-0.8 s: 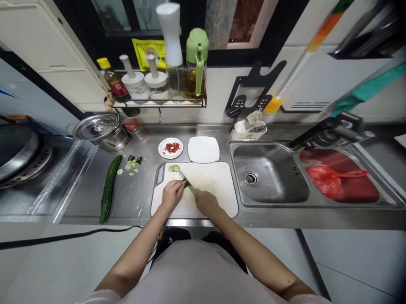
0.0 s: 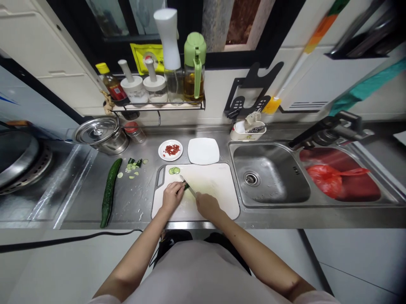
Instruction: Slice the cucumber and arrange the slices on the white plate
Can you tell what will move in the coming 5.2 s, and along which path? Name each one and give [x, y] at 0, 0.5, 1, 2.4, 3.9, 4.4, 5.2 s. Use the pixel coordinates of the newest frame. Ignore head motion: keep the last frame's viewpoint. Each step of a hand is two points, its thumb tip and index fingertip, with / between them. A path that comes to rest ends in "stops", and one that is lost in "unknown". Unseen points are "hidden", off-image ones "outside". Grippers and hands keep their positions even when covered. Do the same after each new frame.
kitchen knife: [190, 188] [190, 189] [190, 189] [212, 188] [208, 188] [206, 187] [194, 189]
short cucumber piece: [183, 187] [183, 187] [183, 186] [170, 194] [181, 188] [182, 190] [185, 189]
round cucumber slice: hidden hidden hidden [190, 178] [180, 171] stops
left hand: [183, 187]/[186, 186] [184, 187]/[186, 186] [184, 187]/[186, 186] [188, 176]/[190, 176] [181, 188]/[181, 185] [184, 191]/[184, 185] [185, 190]/[188, 187]
right hand: [198, 197]/[197, 198] [198, 198]/[197, 198] [198, 198]/[197, 199] [218, 199]/[217, 201] [215, 197]/[214, 200] [213, 196]/[213, 198] [201, 200]/[202, 201]

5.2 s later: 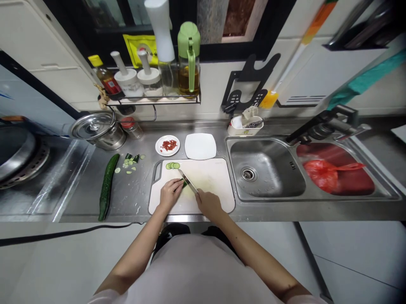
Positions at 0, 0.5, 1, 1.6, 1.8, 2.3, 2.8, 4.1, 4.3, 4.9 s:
kitchen knife: [190, 183] [190, 184] [189, 185] [188, 183] [189, 185] [188, 184] [189, 186] [210, 184] stops
short cucumber piece: [181, 183] [182, 184] [181, 183] [179, 183] [178, 183] [177, 183] [177, 183] [172, 194] [162, 196] [162, 196]
round cucumber slice: hidden hidden hidden hidden hidden hidden hidden [189, 180] [189, 179] [183, 170]
left hand: [182, 184]/[184, 181] [181, 184]/[184, 182] [182, 184]/[185, 181] [182, 183]/[184, 182] [181, 183]/[184, 182] [181, 183]/[183, 182] [181, 183]/[183, 181] [187, 180]/[187, 176] [189, 180]/[188, 178] [182, 169]/[184, 167]
right hand: [197, 193]/[198, 195] [196, 194]/[197, 195] [196, 194]/[196, 195] [196, 193]/[195, 193] [197, 194]/[196, 194] [196, 194]/[196, 194] [197, 195]/[196, 195] [217, 194]/[216, 194] stops

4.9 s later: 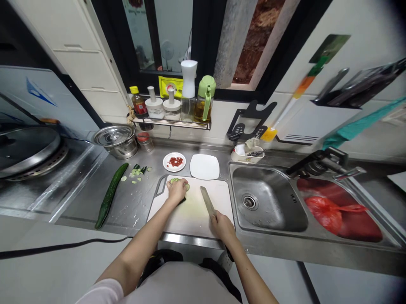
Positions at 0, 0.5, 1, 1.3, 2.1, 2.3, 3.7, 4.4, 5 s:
kitchen knife: [209, 204] [209, 204] [208, 204] [208, 204] [192, 202] [192, 202] [190, 203] stops
left hand: [185, 186]/[187, 184] [180, 181]/[181, 179] [176, 178]/[177, 177] [174, 192]/[176, 191] [184, 202]/[186, 201] stops
right hand: [214, 215]/[213, 216] [214, 215]/[213, 217] [213, 214]/[212, 216] [213, 214]/[212, 216] [199, 214]/[199, 216] [198, 214]/[198, 216] [196, 214]/[195, 215] stops

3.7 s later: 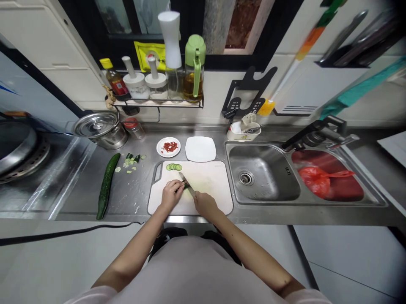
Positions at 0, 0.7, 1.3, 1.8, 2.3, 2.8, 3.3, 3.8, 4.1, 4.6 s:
kitchen knife: [189, 186] [188, 186] [187, 186] [187, 186] [191, 186] [202, 185] [206, 187] stops
round cucumber slice: hidden hidden hidden hidden [189, 184] [189, 184] [191, 184] [185, 170] [182, 168] [181, 167]
left hand: [183, 185]/[185, 185] [183, 186]/[185, 185] [183, 185]/[185, 185] [183, 185]/[185, 185] [182, 183]/[183, 183] [187, 181]/[187, 178] [190, 182]/[191, 181] [181, 169]/[185, 168] [179, 165]/[180, 165] [179, 164]/[179, 166]
right hand: [196, 195]/[195, 197] [196, 197]/[195, 198] [196, 196]/[194, 197] [193, 194]/[192, 196] [198, 195]/[198, 196] [208, 194]/[208, 196] [211, 196]/[211, 198] stops

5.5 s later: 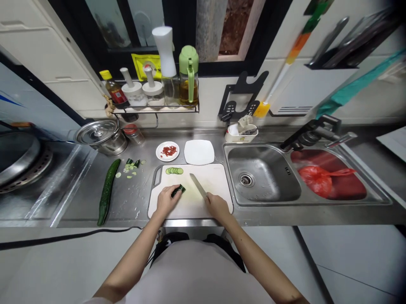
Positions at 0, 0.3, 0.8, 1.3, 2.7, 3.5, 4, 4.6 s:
kitchen knife: [200, 188] [190, 188] [189, 190] [187, 189] [186, 189] [185, 189] [186, 189] [199, 186]
right hand: [207, 197]/[207, 199] [198, 198]/[198, 198] [197, 198]/[197, 199] [196, 198]/[196, 199] [194, 198]/[193, 198] [193, 198]/[192, 198] [194, 198]/[193, 199] [206, 196]/[206, 197]

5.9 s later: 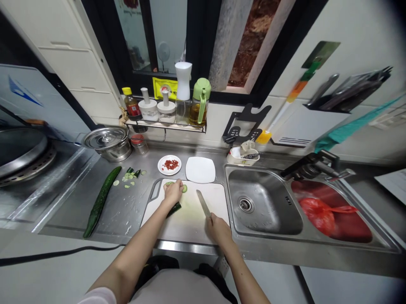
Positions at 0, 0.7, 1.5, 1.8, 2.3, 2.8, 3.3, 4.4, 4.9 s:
kitchen knife: [204, 206] [205, 206] [196, 208] [185, 207] [184, 206] stops
left hand: [181, 186]/[182, 187] [180, 184]/[181, 186] [176, 208]/[178, 203] [176, 206]/[179, 202] stops
right hand: [210, 218]/[209, 220] [210, 217]/[209, 220] [202, 217]/[202, 218] [192, 218]/[193, 219] [190, 217]/[190, 218] stops

